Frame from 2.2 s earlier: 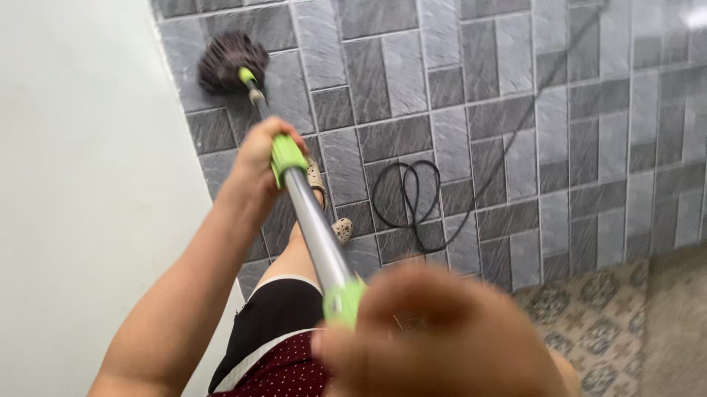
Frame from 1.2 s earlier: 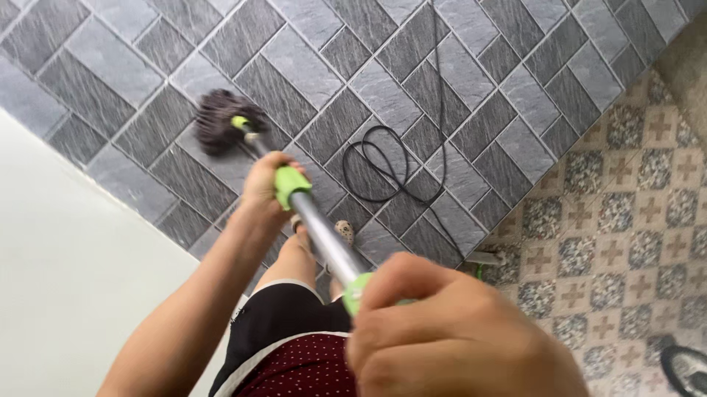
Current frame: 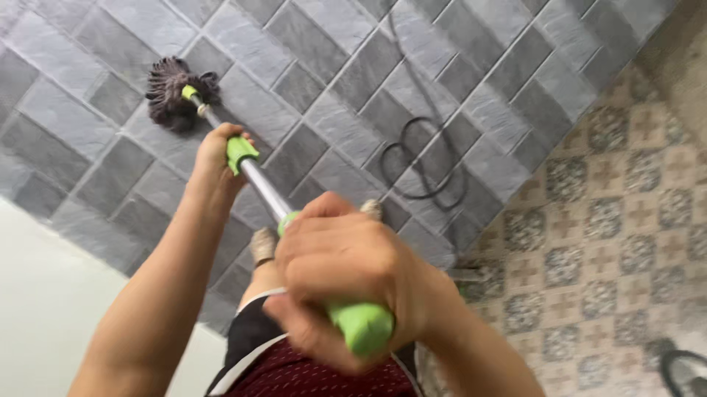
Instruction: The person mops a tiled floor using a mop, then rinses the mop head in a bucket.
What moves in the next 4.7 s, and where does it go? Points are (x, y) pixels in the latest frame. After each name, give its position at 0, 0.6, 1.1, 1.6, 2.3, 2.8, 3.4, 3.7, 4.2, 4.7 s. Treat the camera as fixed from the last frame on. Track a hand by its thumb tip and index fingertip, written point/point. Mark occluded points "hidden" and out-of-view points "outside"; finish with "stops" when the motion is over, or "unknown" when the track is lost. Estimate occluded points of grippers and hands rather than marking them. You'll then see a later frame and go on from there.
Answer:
mop with green and silver handle: (243, 157) (328, 126) (461, 170) (626, 305) outside outside outside outside outside outside
left hand: (241, 128)/(242, 133) (278, 109)/(279, 114) (404, 144)/(403, 143) (540, 177)/(541, 181) (623, 226)/(627, 225) (671, 282)/(671, 284) (680, 312)/(684, 315) (650, 311)/(655, 314) (701, 387)/outside outside
right hand: (290, 303)/(334, 311) (522, 165)/(539, 162) (627, 181)/(584, 200) outside outside outside outside outside outside outside

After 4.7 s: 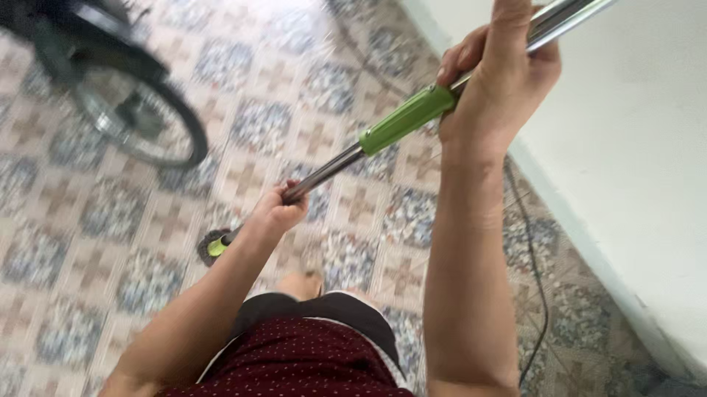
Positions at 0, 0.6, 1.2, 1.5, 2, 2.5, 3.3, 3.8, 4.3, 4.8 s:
mop with green and silver handle: (367, 144) outside outside outside outside outside outside outside outside outside
left hand: (286, 182)/(285, 182) (312, 10)/(314, 8) outside outside outside outside outside outside outside outside
right hand: outside/(485, 45) outside outside outside outside outside outside outside outside outside

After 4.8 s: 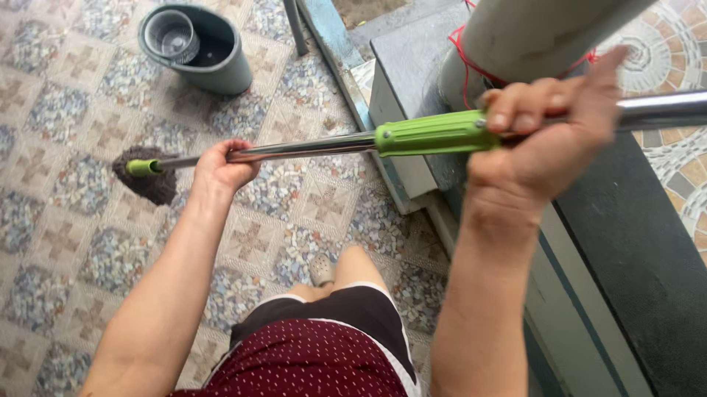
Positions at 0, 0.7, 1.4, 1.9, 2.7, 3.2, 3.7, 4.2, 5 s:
mop with green and silver handle: (381, 140) outside outside outside outside outside outside outside outside
left hand: (237, 144)/(230, 146) (221, 6)/(230, 11) outside outside outside outside/(243, 7) outside (245, 12)/(250, 16) outside
right hand: (613, 77)/(552, 134) outside outside outside outside outside outside outside outside

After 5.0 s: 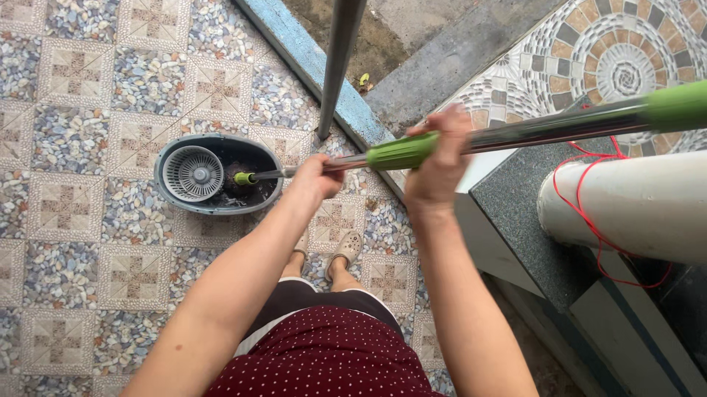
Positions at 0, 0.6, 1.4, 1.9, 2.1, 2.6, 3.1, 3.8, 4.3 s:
mop with green and silver handle: (373, 159) (381, 173) (350, 185) (398, 182) (358, 180) (355, 193) (373, 167) (373, 169) (416, 193)
left hand: (328, 155)/(330, 157) (330, 165)/(334, 164) (302, 176)/(306, 181) (324, 164)/(319, 173) (313, 173)/(314, 176) (309, 177)/(309, 183) (323, 163)/(326, 163) (325, 161)/(328, 168) (267, 173)/(294, 175)
right hand: (454, 112)/(441, 121) (484, 136)/(471, 148) (411, 159)/(394, 171) (552, 176)/(485, 168) (440, 159)/(427, 152) (412, 170)/(407, 188) (455, 144)/(441, 141) (385, 136)/(386, 143) (477, 145)/(450, 167)

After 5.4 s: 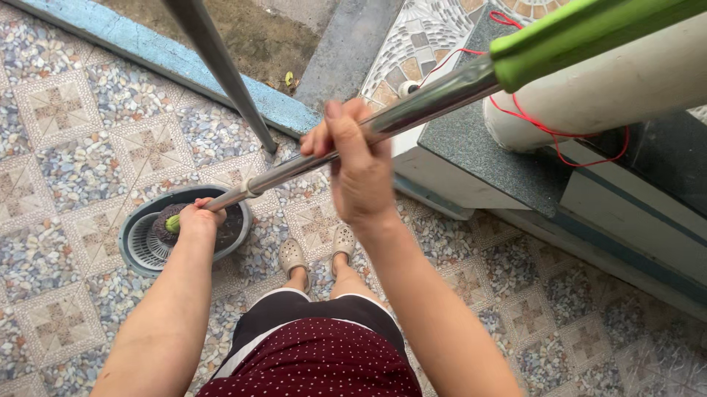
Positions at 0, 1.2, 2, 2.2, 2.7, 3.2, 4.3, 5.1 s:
mop with green and silver handle: (381, 127) (391, 196) (390, 207) (392, 197) (374, 219) (377, 202) (358, 188) (366, 177)
left hand: (200, 202)/(196, 199) (173, 206)/(180, 208) (172, 214)/(179, 216) (169, 212)/(178, 215) (204, 197)/(209, 203) (182, 221)/(205, 212) (179, 219)/(194, 212) (180, 211)/(199, 208)
right hand: (338, 106)/(341, 127) (473, 148)/(443, 198) (469, 154)/(440, 199) (476, 147)/(446, 186) (350, 178)/(345, 216) (349, 164)/(338, 195) (280, 158)/(281, 196) (318, 143)/(313, 185)

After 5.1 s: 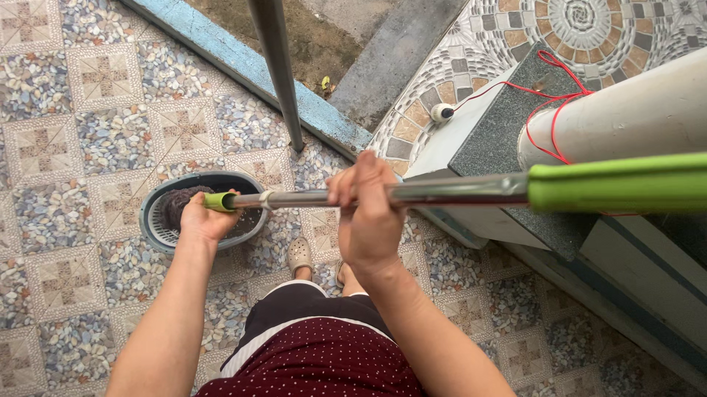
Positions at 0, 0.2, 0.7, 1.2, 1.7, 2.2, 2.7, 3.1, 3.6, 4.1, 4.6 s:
mop with green and silver handle: (392, 193) (396, 189) (392, 215) (407, 187) (405, 214) (406, 191) (416, 207) (406, 227) (415, 203) (433, 198) (423, 216)
left hand: (202, 195)/(220, 195) (211, 194)/(223, 191) (208, 193)/(212, 195) (204, 193)/(219, 194) (207, 194)/(208, 200) (208, 210)/(228, 207) (210, 198)/(218, 199) (212, 191)/(212, 195) (222, 191)/(228, 195) (205, 194)/(241, 194) (205, 185)/(208, 190)
right hand: (367, 156)/(354, 195) (406, 146)/(387, 178) (358, 188)/(354, 230) (436, 143)/(413, 179) (363, 186)/(366, 227) (394, 153)/(382, 196) (436, 164)/(412, 202) (352, 201)/(364, 239) (374, 174)/(376, 216) (471, 156)/(457, 192) (436, 184)/(419, 228)

